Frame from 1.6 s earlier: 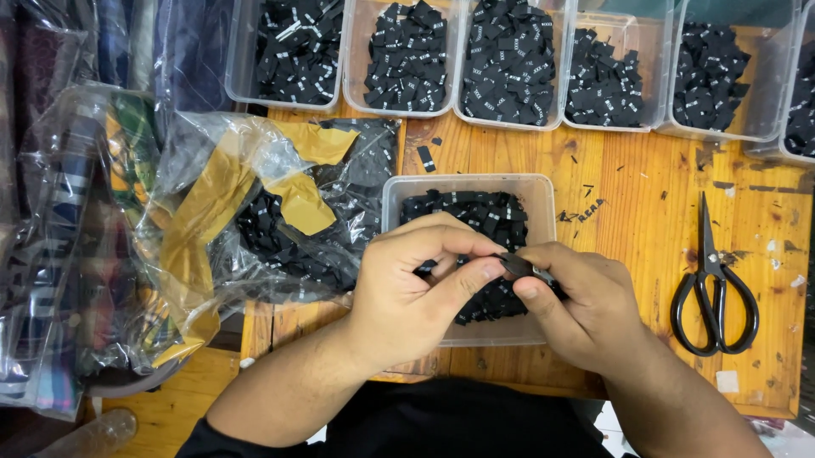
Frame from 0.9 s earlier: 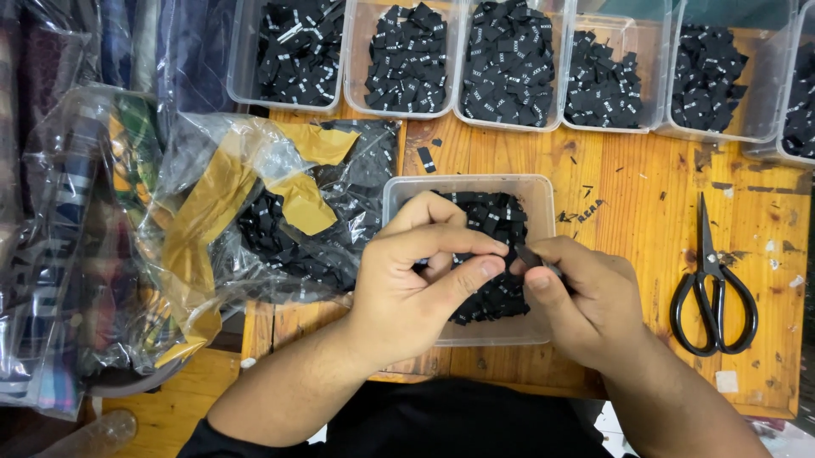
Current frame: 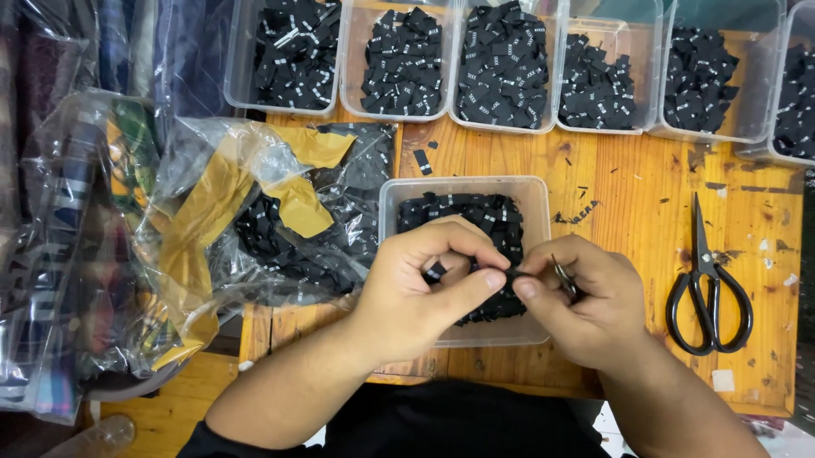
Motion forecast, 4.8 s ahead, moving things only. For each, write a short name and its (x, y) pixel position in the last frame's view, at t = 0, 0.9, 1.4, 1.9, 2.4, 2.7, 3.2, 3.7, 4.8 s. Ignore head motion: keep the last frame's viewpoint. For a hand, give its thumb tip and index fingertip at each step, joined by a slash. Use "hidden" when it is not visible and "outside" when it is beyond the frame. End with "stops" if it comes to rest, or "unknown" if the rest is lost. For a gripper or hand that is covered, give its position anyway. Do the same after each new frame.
small dark thread snips: (565, 280) (555, 277) (555, 278) (558, 275) (568, 277) (560, 277) (552, 275) (538, 264) (528, 254)
small black fabric label: (512, 272) (504, 274) (504, 272) (505, 272) (506, 268) (493, 259) (491, 256) (487, 248) (488, 248)
left hand: (501, 275)/(502, 266) (501, 281)/(501, 266) (496, 278)/(501, 272) (498, 276)/(501, 267) (497, 269)/(499, 261) (487, 263)/(487, 260) (485, 262)/(484, 259) (480, 253)/(482, 253) (483, 253)/(484, 253)
right hand: (519, 281)/(529, 279) (512, 279)/(516, 277) (510, 279)/(514, 272) (517, 275)/(518, 272) (526, 274)/(527, 267) (519, 277)/(519, 271) (527, 282)/(514, 263) (520, 273)/(505, 254) (529, 266)/(504, 254)

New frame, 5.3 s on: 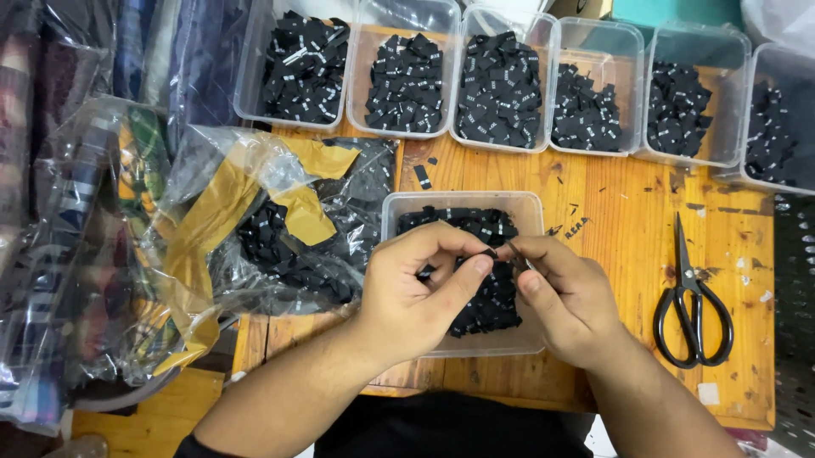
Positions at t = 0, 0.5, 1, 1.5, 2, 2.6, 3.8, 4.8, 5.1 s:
right hand: (527, 276)/(504, 255) (521, 284)/(496, 264) (516, 283)/(498, 266) (513, 286)/(497, 267) (514, 285)/(496, 267) (514, 284)/(497, 269) (513, 286)/(498, 267) (521, 278)/(499, 266) (522, 274)/(498, 270)

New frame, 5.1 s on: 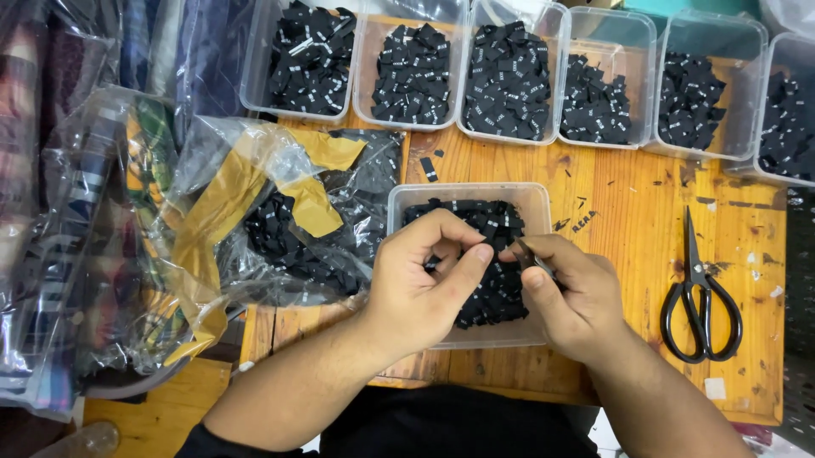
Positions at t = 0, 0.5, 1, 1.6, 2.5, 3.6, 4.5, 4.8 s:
left hand: (480, 245)/(483, 247) (488, 250)/(489, 252) (491, 251)/(492, 251) stops

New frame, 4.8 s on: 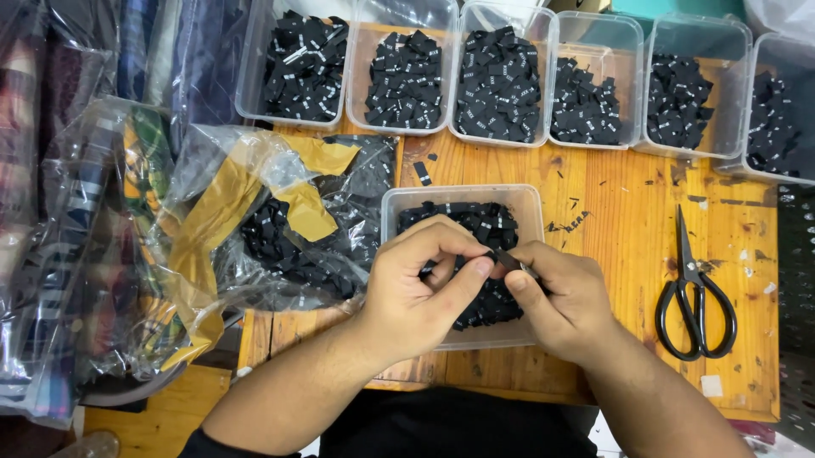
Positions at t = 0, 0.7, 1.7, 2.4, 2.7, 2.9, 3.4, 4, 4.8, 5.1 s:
small dark thread snips: (521, 266) (519, 268) (537, 249) (536, 253) (532, 257) (532, 260) (545, 267) (551, 264) (553, 260) (560, 261)
small black fabric label: (490, 256) (492, 258) hidden (390, 157) (313, 62) hidden hidden hidden hidden hidden
small black fabric label: (422, 173) (422, 173) (422, 173) (422, 173) (422, 173) (422, 173) (423, 168) (438, 145) (416, 167) (433, 181)
square clear plastic tub of black labels: (462, 266) (462, 266) (462, 266) (462, 266) (462, 266) (462, 266) (468, 289) stops
left hand: (485, 251)/(486, 251) (488, 257)/(490, 257) (438, 231)/(452, 220) (384, 160)/(384, 168) (304, 65)/(314, 63) (318, 85)/(320, 59) (403, 192)/(406, 188) (438, 165)/(419, 184) (430, 198)/(390, 216) (452, 214)/(428, 236)
right hand: (512, 261)/(496, 276) (508, 263)/(496, 276) (538, 259)/(507, 265) (538, 266)/(509, 263) (535, 271)/(504, 267) (534, 271)/(502, 267) (545, 278)/(507, 275) (550, 277)/(511, 272) (556, 270)/(519, 264) (536, 290)/(520, 256)

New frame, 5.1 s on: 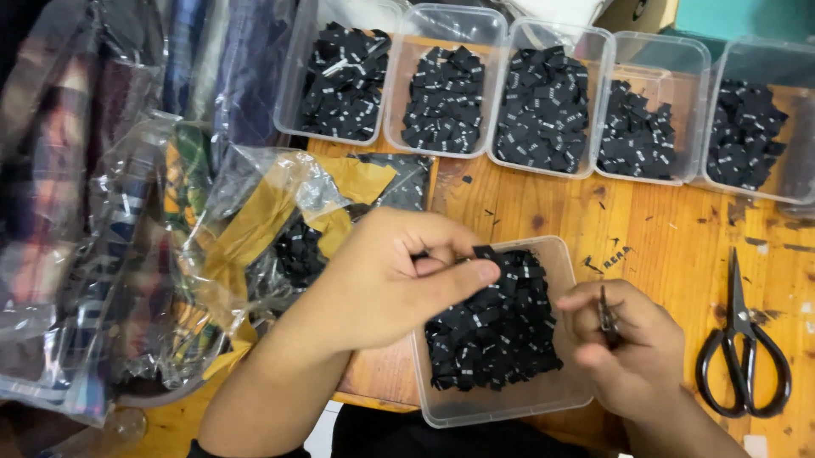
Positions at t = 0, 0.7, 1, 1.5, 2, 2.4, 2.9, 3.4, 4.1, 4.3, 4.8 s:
small dark thread snips: (607, 321) (619, 326) (614, 320) (630, 318) (615, 307) (579, 309) (581, 318) (581, 318) (581, 311) stops
small black fabric label: (486, 257) (578, 329) (570, 314) (580, 315) (571, 297) (565, 295) (572, 304) stops
left hand: (496, 270)/(469, 292) (582, 332)/(601, 289) (567, 315)/(565, 309) (573, 314)/(567, 307) (558, 299)/(560, 293) (557, 299)/(560, 290) (563, 310)/(566, 302) (563, 310)/(568, 302) (563, 306)/(570, 298) stops
right hand: (579, 352)/(562, 306) (574, 327)/(578, 330) (571, 320)/(570, 312) (583, 314)/(587, 306) (619, 331)/(571, 307) (590, 331)/(552, 319) (586, 339)/(552, 314) (585, 337)/(558, 330) (590, 325)/(562, 333) (590, 328)/(559, 329) (584, 333)/(556, 327)

